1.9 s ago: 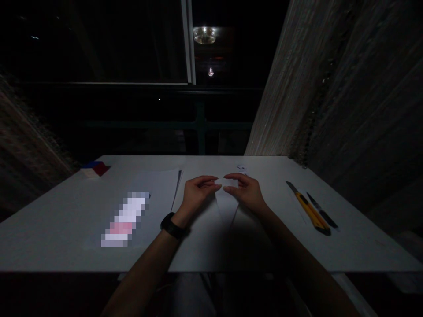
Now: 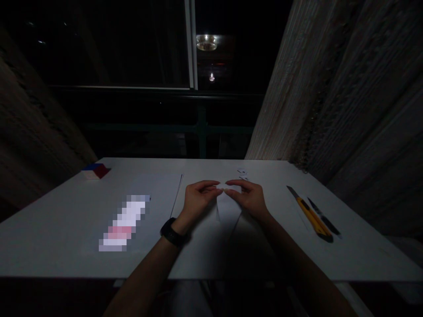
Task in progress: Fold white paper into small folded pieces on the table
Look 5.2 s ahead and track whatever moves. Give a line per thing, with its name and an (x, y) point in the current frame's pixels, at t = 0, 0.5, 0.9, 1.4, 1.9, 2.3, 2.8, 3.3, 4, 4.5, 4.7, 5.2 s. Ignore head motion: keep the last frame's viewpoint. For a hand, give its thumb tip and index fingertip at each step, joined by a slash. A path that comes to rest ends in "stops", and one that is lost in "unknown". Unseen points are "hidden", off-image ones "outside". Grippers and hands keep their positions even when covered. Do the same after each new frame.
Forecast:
folded white paper: (228, 207) (228, 207) (228, 207) (228, 207) (227, 206) (227, 204) (227, 204) (225, 202) (230, 190) stops
right hand: (226, 190)/(226, 186) (226, 190)/(227, 184) (226, 191)/(226, 184) (226, 189)/(226, 186) (229, 187)/(229, 187) (230, 186)/(233, 191) (232, 183)/(232, 192) (224, 196)/(221, 192) (232, 184)/(232, 181) (232, 183)/(231, 179) (230, 184)/(228, 180) (235, 182)/(234, 179)

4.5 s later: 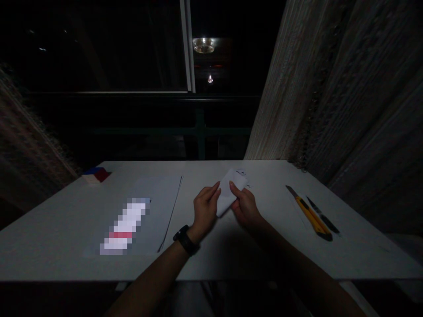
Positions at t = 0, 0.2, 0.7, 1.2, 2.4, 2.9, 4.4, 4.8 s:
right hand: (231, 184)/(230, 180) (229, 185)/(227, 181) (233, 182)/(233, 179) (239, 179)/(237, 180) (238, 179)/(237, 182) (235, 181)/(233, 181) (233, 185)/(237, 187) (236, 184)/(242, 188)

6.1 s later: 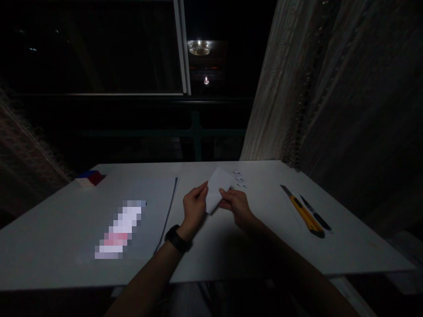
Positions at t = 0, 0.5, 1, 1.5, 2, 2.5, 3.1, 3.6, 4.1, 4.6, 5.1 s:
folded white paper: (217, 188) (217, 188) (217, 188) (216, 188) (214, 193) (208, 203) (203, 200) (199, 197) stops
left hand: (208, 189)/(207, 183) (207, 188)/(207, 183) (206, 189)/(207, 183) (207, 188)/(206, 183) (211, 188)/(213, 187) (209, 186)/(217, 188) (204, 185)/(216, 183) (200, 183)/(212, 180) (199, 182)/(209, 180) (197, 181)/(208, 179) (195, 181)/(205, 179)
right hand: (219, 190)/(219, 195) (218, 193)/(219, 198) (217, 193)/(218, 198) (214, 195)/(215, 201) (218, 195)/(222, 201) (213, 203)/(220, 209) (210, 202)/(214, 208) (208, 198)/(211, 210) (208, 200)/(210, 209) (207, 202)/(208, 214) (206, 203)/(211, 214)

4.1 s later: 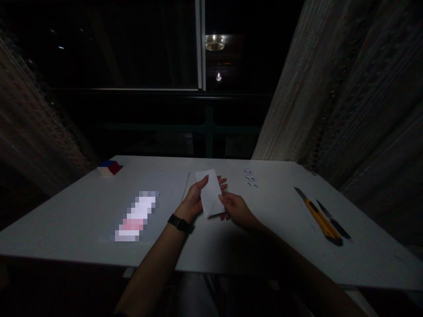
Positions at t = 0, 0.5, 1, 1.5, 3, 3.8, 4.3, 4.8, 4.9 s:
folded white paper: (211, 193) (210, 191) (210, 191) (217, 195) (228, 226) (230, 222) (232, 210) (242, 207) (244, 206)
left hand: (211, 177)/(220, 177) (209, 177)/(219, 175) (207, 176)/(217, 175) (219, 181)/(228, 182) (228, 219)/(227, 220) (226, 211)/(224, 213) (226, 200)/(225, 206) stops
right hand: (219, 196)/(220, 205) (218, 198)/(218, 210) (217, 199)/(221, 210) (226, 191)/(227, 198) (233, 217)/(230, 219) (252, 207)/(248, 208) (234, 193)/(237, 194) (246, 187)/(249, 187) (249, 186)/(252, 186)

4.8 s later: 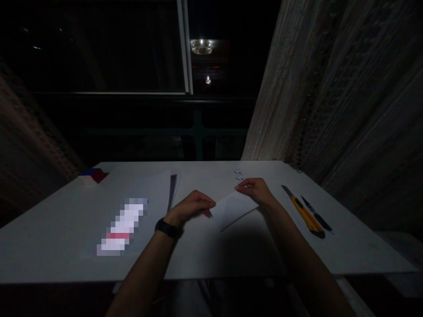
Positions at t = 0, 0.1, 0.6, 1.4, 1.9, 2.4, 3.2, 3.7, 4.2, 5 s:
folded white paper: (232, 209) (234, 207) (220, 185) (213, 198) (218, 191) (220, 193) (222, 195) (220, 195) (217, 196) (217, 198)
left hand: (216, 206)/(217, 209) (215, 205)/(217, 210) (209, 184)/(220, 194) (214, 190)/(215, 195) (215, 192)/(213, 195) (215, 192)/(213, 192) (215, 192)/(215, 192) (212, 194)/(211, 189) (207, 186)/(209, 189) (212, 190)/(211, 188)
right hand: (235, 189)/(238, 188) (238, 188)/(241, 187) (228, 193)/(224, 189) (217, 194)/(220, 198) (224, 189)/(224, 191) (225, 189)/(224, 190) (222, 194)/(222, 190) (224, 194)/(221, 186) (228, 194)/(220, 188) (221, 191)/(220, 186)

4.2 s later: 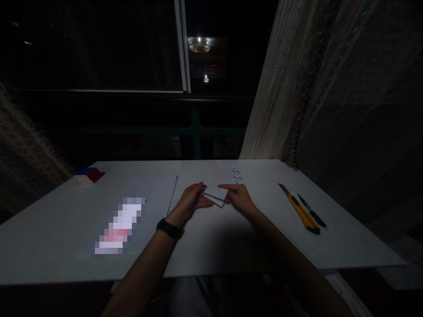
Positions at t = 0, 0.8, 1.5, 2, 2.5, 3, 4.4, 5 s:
folded white paper: (215, 195) (215, 197) (218, 199) (219, 199) stops
left hand: (206, 184)/(208, 188) (211, 188)/(209, 187) (215, 191)/(211, 186) (214, 191)/(211, 187) (214, 190)/(212, 188) (214, 191)/(213, 189) (217, 194)/(213, 189) (217, 194)/(214, 189)
right hand: (226, 192)/(219, 187) (219, 189)/(218, 185) (220, 191)/(220, 188) (221, 190)/(220, 187) (220, 191)/(220, 188) (219, 193)/(219, 194) (220, 193)/(222, 196) (220, 194)/(223, 196)

